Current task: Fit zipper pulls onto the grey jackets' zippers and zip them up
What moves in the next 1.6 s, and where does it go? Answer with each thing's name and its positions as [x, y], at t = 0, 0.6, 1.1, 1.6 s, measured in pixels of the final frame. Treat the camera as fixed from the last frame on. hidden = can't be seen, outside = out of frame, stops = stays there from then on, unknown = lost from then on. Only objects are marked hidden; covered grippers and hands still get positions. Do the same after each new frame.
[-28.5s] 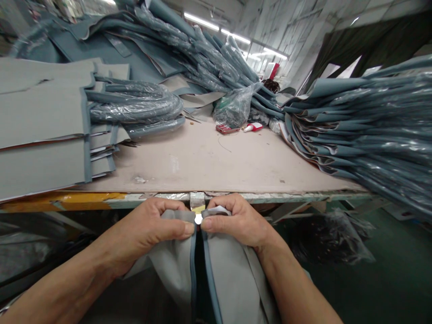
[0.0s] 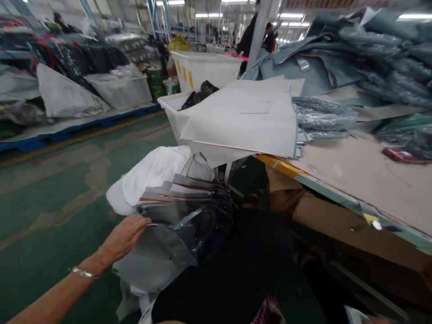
grey jacket panel with blue zipper edge: [155, 259] [200, 256] [270, 252] [282, 237]

